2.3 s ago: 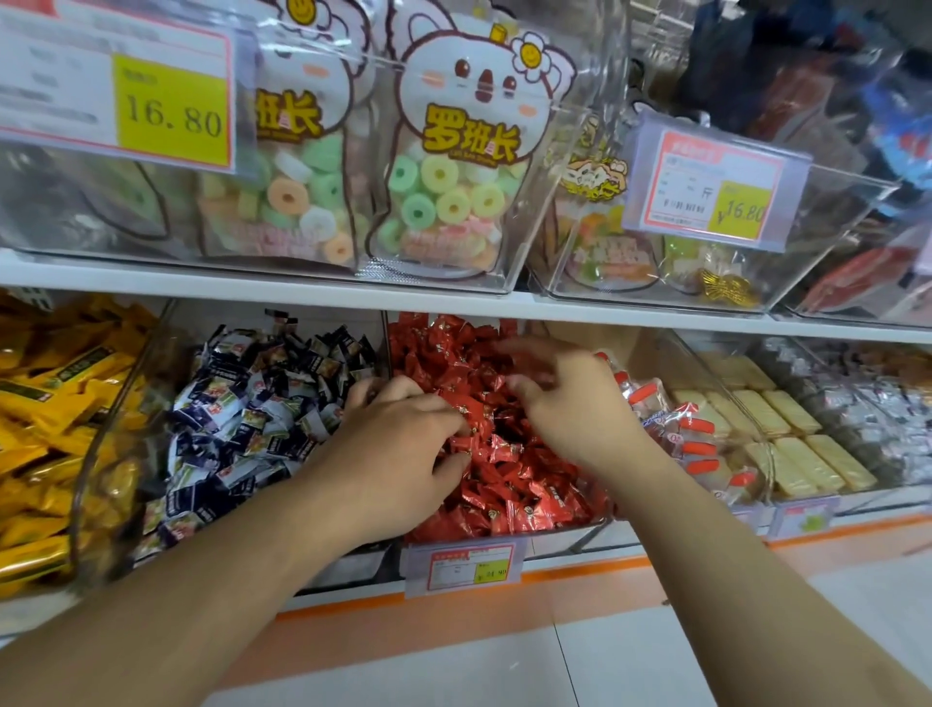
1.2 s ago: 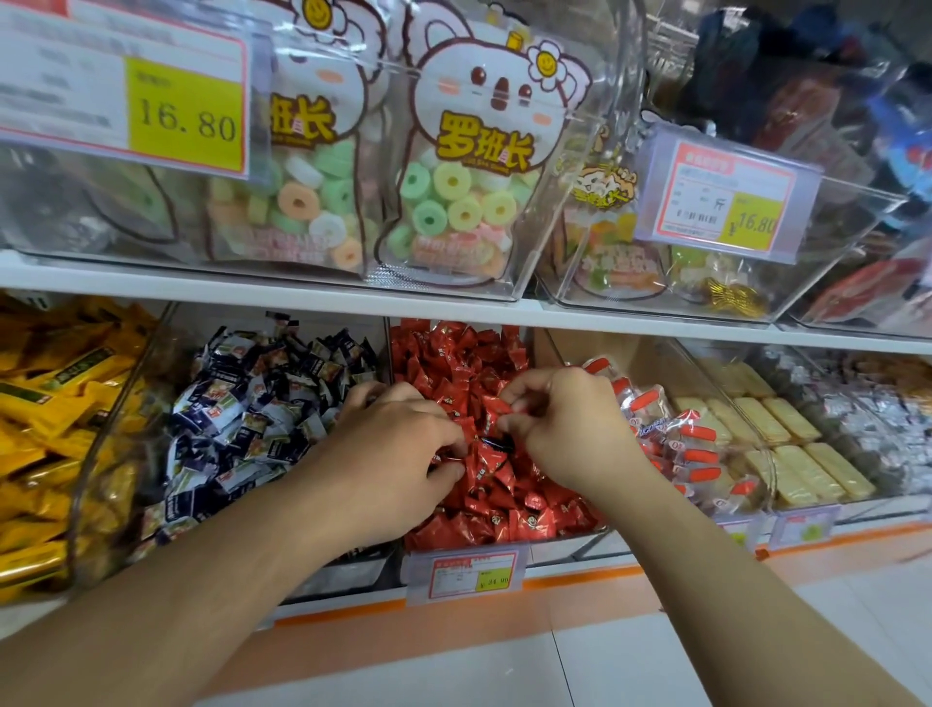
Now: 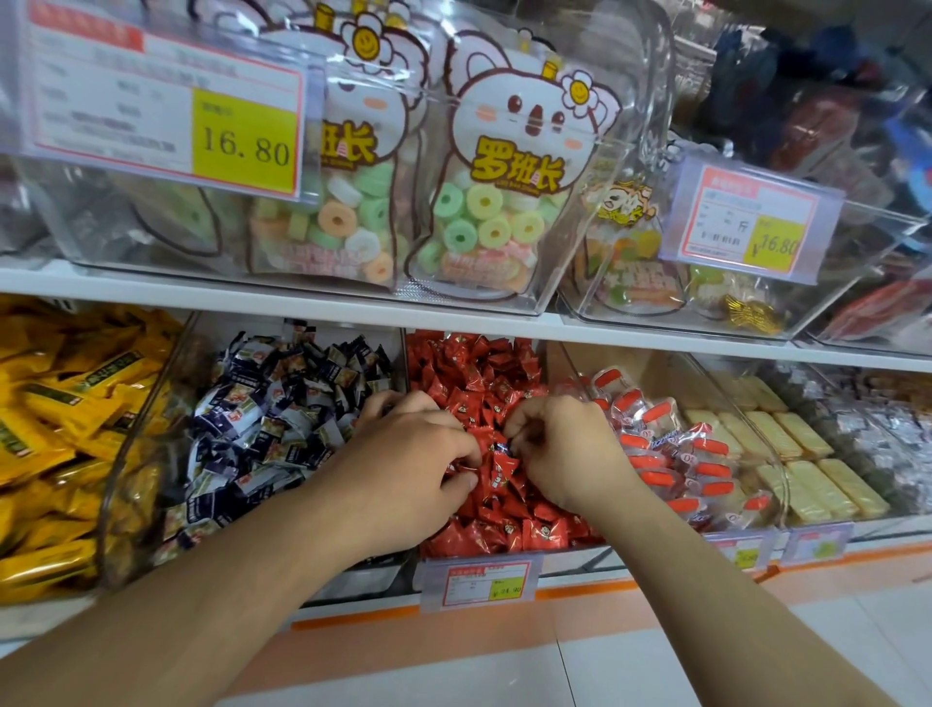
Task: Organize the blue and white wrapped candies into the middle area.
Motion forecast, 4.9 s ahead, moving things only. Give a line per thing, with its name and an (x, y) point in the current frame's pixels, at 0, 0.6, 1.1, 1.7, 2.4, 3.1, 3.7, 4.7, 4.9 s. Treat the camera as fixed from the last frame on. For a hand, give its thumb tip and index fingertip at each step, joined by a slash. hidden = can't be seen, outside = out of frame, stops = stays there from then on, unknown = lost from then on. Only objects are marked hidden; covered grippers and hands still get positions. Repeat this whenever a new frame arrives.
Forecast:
left hand: (487, 466)/(492, 448) (480, 427)/(479, 409) (475, 452)/(489, 399) (477, 459)/(466, 389) (475, 467)/(498, 426) (454, 473)/(475, 466) stops
right hand: (535, 445)/(510, 444) (509, 411)/(500, 395) (483, 515)/(464, 449) (479, 347)/(506, 349) (495, 488)/(478, 437) (475, 525)/(464, 458) (505, 435)/(503, 418) (478, 515)/(463, 460) (478, 539)/(457, 458)

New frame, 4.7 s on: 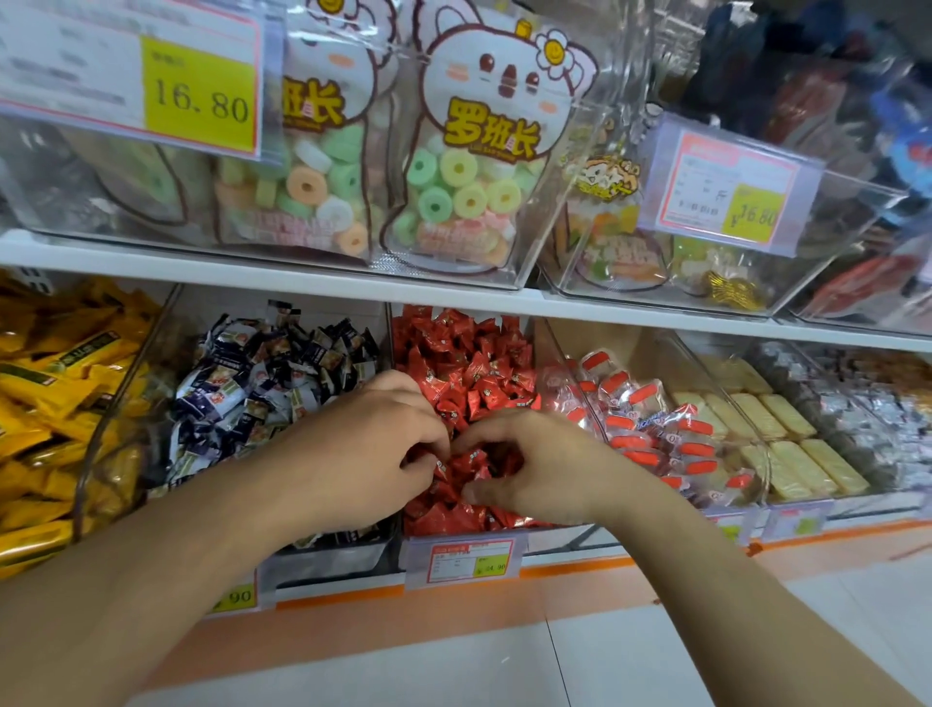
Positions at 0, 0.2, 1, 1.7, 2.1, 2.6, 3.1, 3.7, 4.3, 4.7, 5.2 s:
blue and white wrapped candy: hidden hidden hidden (464, 434) (464, 434) (464, 434) (464, 434) (440, 411) (410, 384) hidden hidden
left hand: (442, 451)/(458, 449) (442, 452)/(459, 452) (440, 453)/(454, 445) (439, 453)/(454, 449) (439, 452)/(456, 452) (439, 452)/(456, 451) (441, 454)/(455, 452) (441, 453)/(455, 450) (427, 398)/(423, 397) (413, 406)/(423, 350) (442, 445)/(449, 412)
right hand: (462, 494)/(448, 440) (462, 517)/(442, 438) (473, 497)/(468, 466) (513, 372)/(501, 333) (454, 472)/(459, 411) (493, 448)/(484, 437) (509, 380)/(506, 376) (486, 431)/(480, 440) (471, 393)/(460, 393) (478, 512)/(464, 452) (492, 509)/(470, 488)

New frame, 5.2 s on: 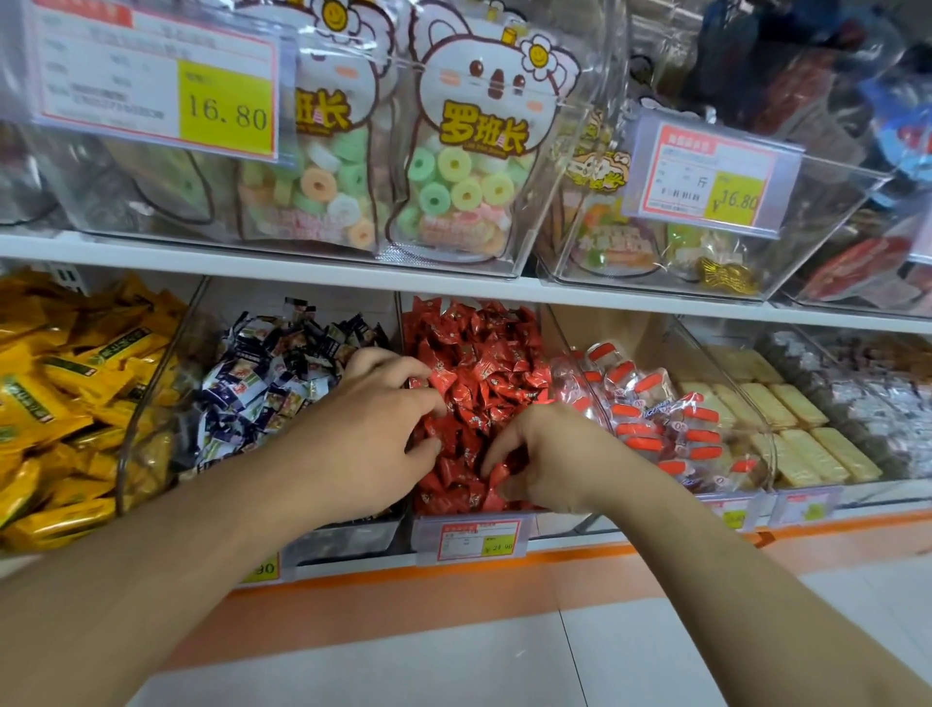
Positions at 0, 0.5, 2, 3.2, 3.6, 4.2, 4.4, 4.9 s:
blue and white wrapped candy: hidden hidden (499, 448) (378, 367) hidden hidden hidden hidden
left hand: (449, 428)/(456, 399) (446, 428)/(449, 411) (447, 431)/(443, 422) (406, 377)/(401, 359) (444, 446)/(467, 389) (440, 451)/(445, 420) (443, 450)/(447, 421) (504, 433)/(524, 391)
right hand: (499, 492)/(478, 472) (495, 340)/(506, 330) (525, 456)/(478, 430) (488, 382)/(468, 391) (471, 475)/(454, 446) (511, 443)/(503, 405) (490, 460)/(468, 417) (584, 433)/(551, 396)

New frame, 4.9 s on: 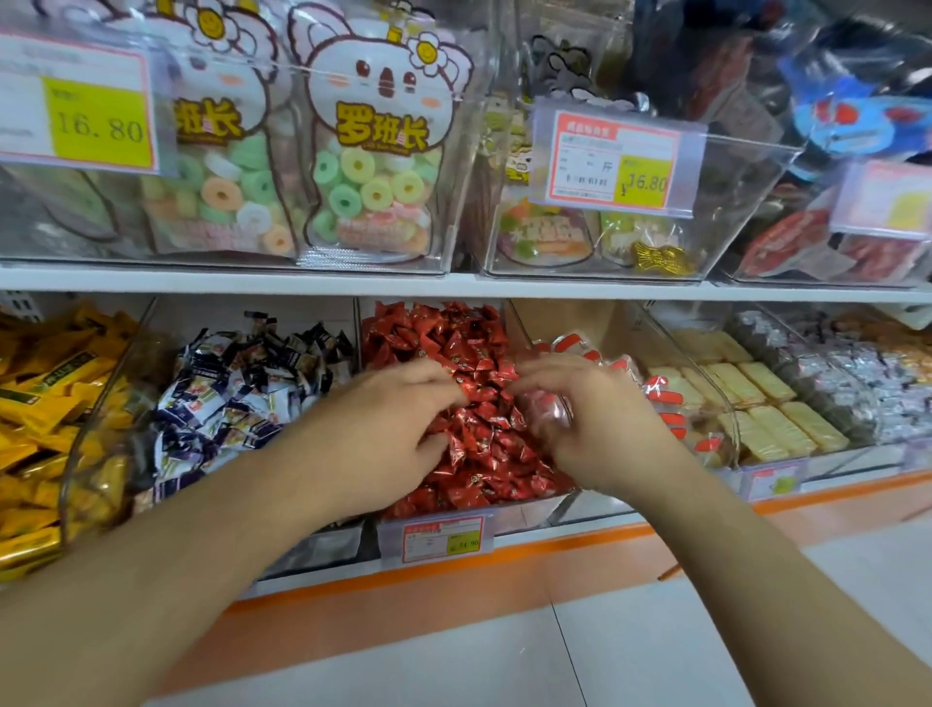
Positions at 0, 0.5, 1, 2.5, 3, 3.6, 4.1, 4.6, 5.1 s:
blue and white wrapped candy: hidden hidden hidden (475, 437) (475, 437) (448, 393) (280, 391) hidden hidden
left hand: (458, 429)/(478, 386) (474, 490)/(482, 453) (480, 424)/(483, 432) (419, 429)/(450, 430) (408, 429)/(456, 411) (452, 408)/(441, 373) (298, 397)/(309, 368) (486, 468)/(515, 422) (478, 487)/(504, 472)
right hand: (544, 424)/(509, 390) (562, 436)/(519, 411) (540, 436)/(510, 419) (518, 441)/(504, 433) (491, 426)/(483, 423) (473, 390)/(464, 398) (478, 391)/(462, 393) (558, 392)/(533, 379) (560, 395)/(537, 383)

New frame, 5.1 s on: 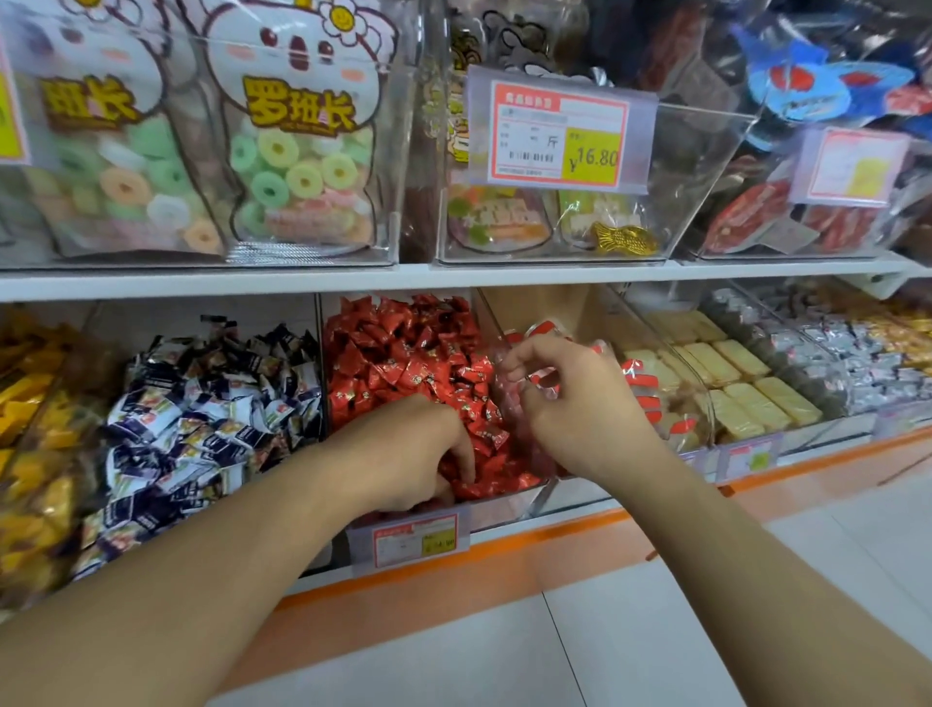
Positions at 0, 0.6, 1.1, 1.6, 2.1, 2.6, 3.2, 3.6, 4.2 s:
left hand: (452, 485)/(478, 468) (420, 407)/(437, 377) (392, 431)/(421, 401) (374, 442)/(408, 441) (368, 440)/(399, 437) (368, 444)/(392, 445) (365, 445)/(390, 450) (363, 452)/(389, 454) (366, 451)/(388, 459)
right hand: (530, 386)/(506, 375) (528, 387)/(506, 379) (449, 467)/(389, 468) (485, 432)/(413, 435) (442, 481)/(392, 453) (468, 434)/(411, 422) (473, 449)/(406, 407) (450, 465)/(420, 445) (468, 466)/(427, 451)

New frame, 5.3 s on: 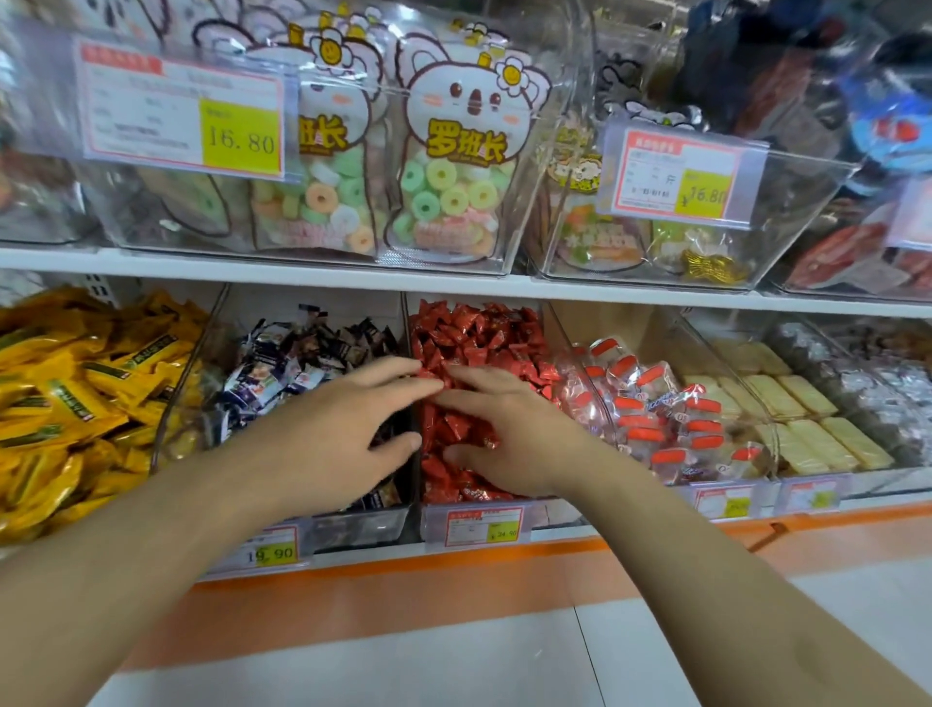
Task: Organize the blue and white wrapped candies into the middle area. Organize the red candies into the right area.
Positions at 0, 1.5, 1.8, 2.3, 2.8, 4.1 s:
left hand: (427, 433)/(451, 372) (435, 461)/(430, 348) stops
right hand: (446, 452)/(429, 388) (517, 441)/(497, 433) (493, 429)/(476, 395) (495, 468)/(477, 452) (486, 426)/(465, 410) (464, 487)/(435, 448)

